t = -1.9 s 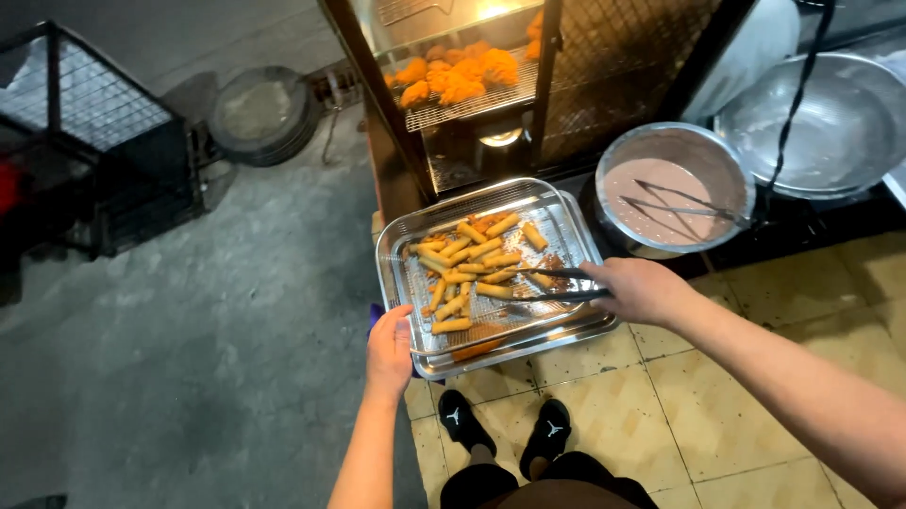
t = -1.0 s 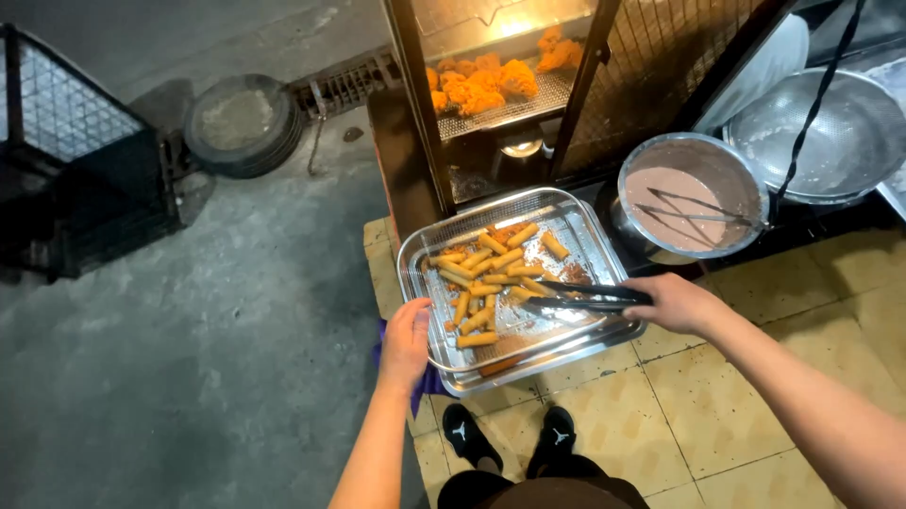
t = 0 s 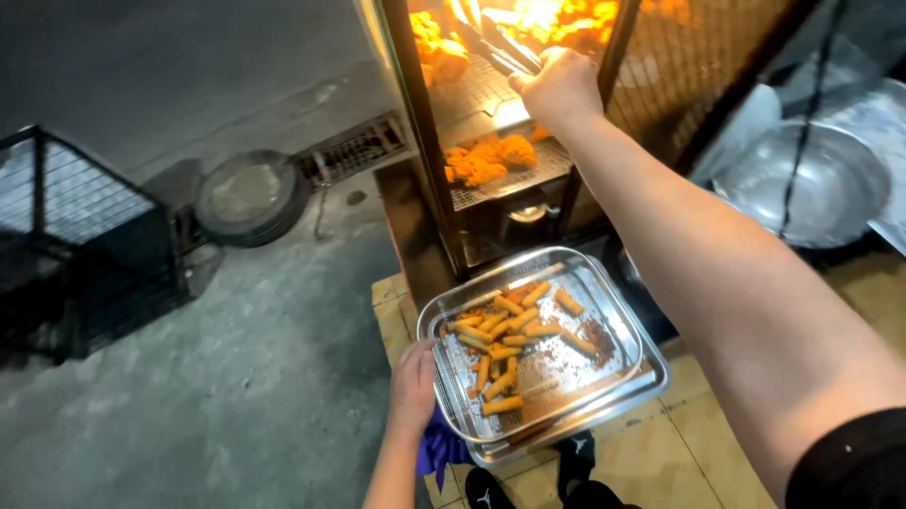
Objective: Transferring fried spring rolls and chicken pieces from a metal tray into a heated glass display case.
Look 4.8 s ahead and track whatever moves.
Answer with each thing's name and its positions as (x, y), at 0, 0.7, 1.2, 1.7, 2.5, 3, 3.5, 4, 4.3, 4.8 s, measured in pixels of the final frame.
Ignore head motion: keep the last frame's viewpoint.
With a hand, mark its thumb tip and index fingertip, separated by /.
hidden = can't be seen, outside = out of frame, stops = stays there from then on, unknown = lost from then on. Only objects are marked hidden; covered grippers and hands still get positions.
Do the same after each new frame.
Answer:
black metal serving tongs: (503, 49) (496, 36) (612, 314) (557, 394) (533, 393) (538, 393) (555, 394) (532, 396) (584, 364) (533, 363)
fried spring roll: hidden hidden hidden (475, 381) (475, 381) (475, 381) (475, 381) (488, 369) (515, 365) (515, 365)
left hand: (427, 353)/(431, 342) (445, 355)/(445, 344) (434, 349)/(440, 340) (429, 365)/(436, 356) (446, 364)/(451, 356) (444, 367)/(449, 358) (439, 369)/(445, 361) (443, 364)/(448, 355) (456, 370)/(460, 360) (550, 379)/(520, 351)
right hand: (508, 76)/(529, 71) (511, 71)/(537, 66) (639, 344)/(648, 311) (581, 420)/(586, 407) (548, 428)/(563, 413) (554, 422)/(564, 408) (578, 424)/(579, 395) (551, 421)/(562, 413) (619, 409)/(622, 381) (615, 417)/(598, 402)

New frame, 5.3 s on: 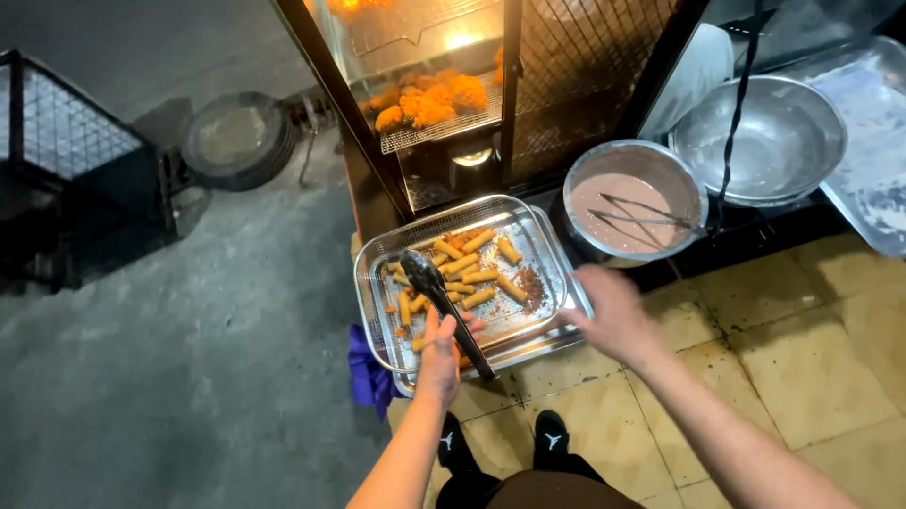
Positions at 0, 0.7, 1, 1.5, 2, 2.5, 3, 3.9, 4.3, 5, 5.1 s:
black metal serving tongs: (444, 311) (525, 287) (543, 298) (541, 267) outside outside (526, 255) (513, 238) outside outside (430, 32)
fried spring roll: (511, 287) (511, 287) (510, 288) (499, 223) hidden hidden hidden hidden hidden hidden hidden
fried spring roll: hidden (444, 299) (444, 299) (444, 299) (444, 299) (444, 299) (444, 299) (445, 206) outside hidden hidden
left hand: (449, 319)/(447, 299) (460, 327)/(441, 311) (420, 332)/(418, 320) (384, 314)/(389, 304) (396, 298)/(398, 290) (388, 310)/(385, 302) (378, 305)/(380, 295) (369, 320)/(374, 312) (379, 295)/(384, 286) (371, 307)/(373, 300) (371, 303)/(372, 296)
right hand: (561, 311)/(566, 278) (552, 328)/(557, 291) (569, 325)/(583, 306) (553, 305)/(572, 285) (452, 16)/(490, 2) outside (542, 274)/(537, 238) (537, 281)/(538, 251) (450, 42)/(486, 28) (444, 38)/(467, 23) (456, 81)/(477, 62)

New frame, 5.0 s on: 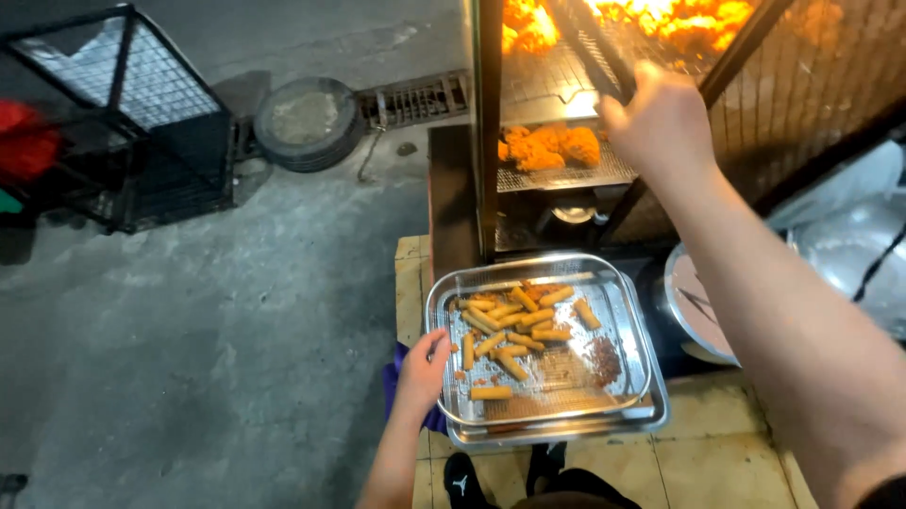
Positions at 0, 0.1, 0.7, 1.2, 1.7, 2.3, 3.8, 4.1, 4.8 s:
black metal serving tongs: (592, 49) (598, 94) (542, 377) (588, 340) (590, 51) (586, 29) (606, 262) (594, 80) (609, 242)
fried spring roll: (511, 366) (511, 366) (504, 355) (545, 294) hidden hidden hidden hidden hidden
fried spring roll: (491, 393) (491, 393) (491, 393) (491, 393) (491, 393) (491, 393) (533, 203) hidden hidden
right hand: (606, 100)/(632, 88) (615, 150)/(640, 133) (563, 416)/(577, 393) (604, 389)/(610, 371) (588, 92)/(600, 99) (575, 55)/(609, 58) (617, 310)/(623, 293) (599, 136)/(625, 129) unknown

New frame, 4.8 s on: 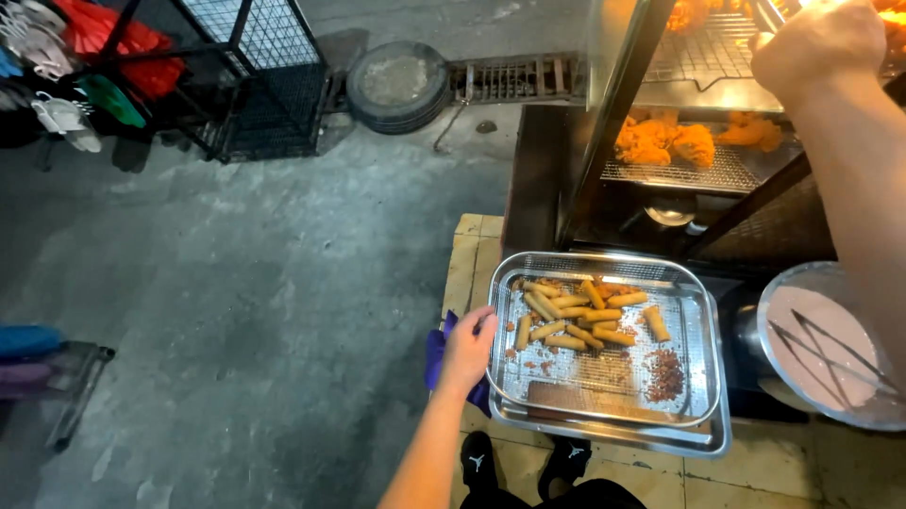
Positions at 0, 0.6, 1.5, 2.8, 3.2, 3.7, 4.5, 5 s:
black metal serving tongs: (714, 252) (693, 344) (586, 335) (752, 97) outside outside (666, 373) (648, 366)
fried spring roll: (565, 342) (565, 342) (551, 339) outside hidden hidden hidden hidden
left hand: (493, 319)/(491, 308) (480, 318)/(483, 311) (451, 335)/(454, 328) (523, 276)/(528, 272) (489, 268)/(498, 267) (466, 263)/(475, 265) (519, 314)/(523, 310) (494, 352)/(497, 343)

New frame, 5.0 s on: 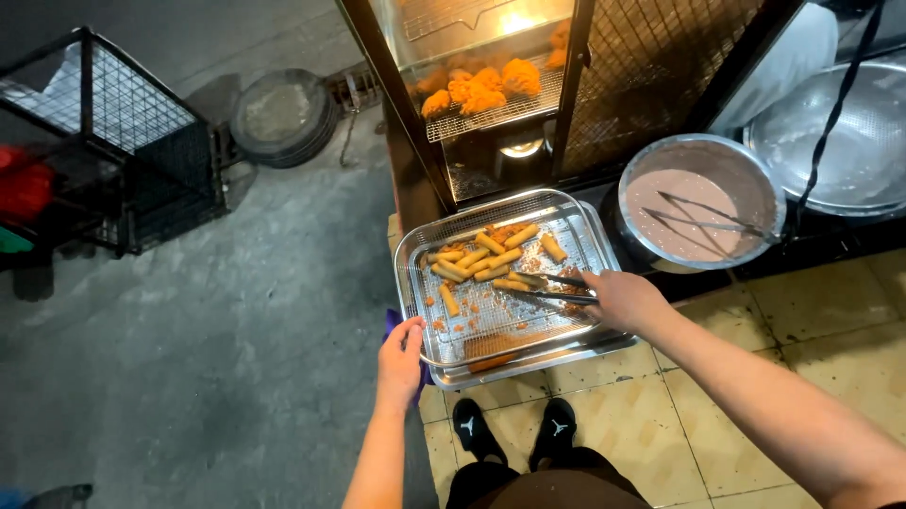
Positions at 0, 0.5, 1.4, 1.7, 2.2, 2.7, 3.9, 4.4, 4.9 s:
black metal serving tongs: (553, 287) (571, 241) outside outside (555, 224) (537, 265) (528, 290) (512, 130) outside
fried spring roll: (511, 284) (511, 206) hidden hidden hidden hidden hidden hidden hidden
fried spring roll: hidden hidden hidden hidden hidden (484, 276) (490, 277) (453, 55) hidden
left hand: (416, 328)/(420, 320) (430, 289)/(434, 283) (386, 251)/(397, 249) (381, 246)/(392, 244) (420, 249)/(430, 246) (405, 323)/(410, 316) (420, 298)/(424, 291) (416, 246)/(425, 244) (388, 250)/(399, 249)
right hand: (589, 311)/(587, 280) (596, 284)/(603, 254) outside outside (568, 243)/(593, 216) (577, 286)/(566, 254) (556, 317)/(566, 297) (527, 183)/(532, 175) outside

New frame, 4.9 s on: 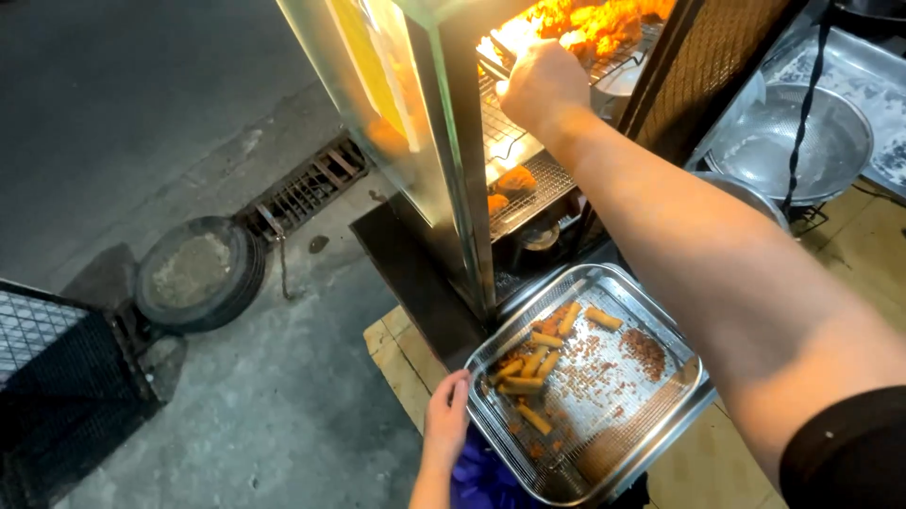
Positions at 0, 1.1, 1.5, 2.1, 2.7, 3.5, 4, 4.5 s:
black metal serving tongs: (495, 57) (619, 389) (607, 401) (578, 393) (581, 387) (599, 372) (544, 112) (477, 65)
pair of fried spring rolls: (521, 385) (521, 385) (521, 385) (521, 385) (525, 385) (527, 350) (473, 54) hidden
left hand: (463, 382)/(467, 375) (523, 432)/(519, 418) outside/(506, 494) outside/(504, 502) (517, 505)/(510, 487) (482, 397)/(485, 387) (470, 360)/(479, 353) (425, 404)/(434, 395)
right hand: (499, 83)/(529, 75) (666, 408)/(649, 370) (646, 415)/(627, 388) (618, 407)/(610, 382) (623, 403)/(608, 379) (644, 394)/(626, 378) (579, 178)/(591, 152) (489, 97)/(511, 85)

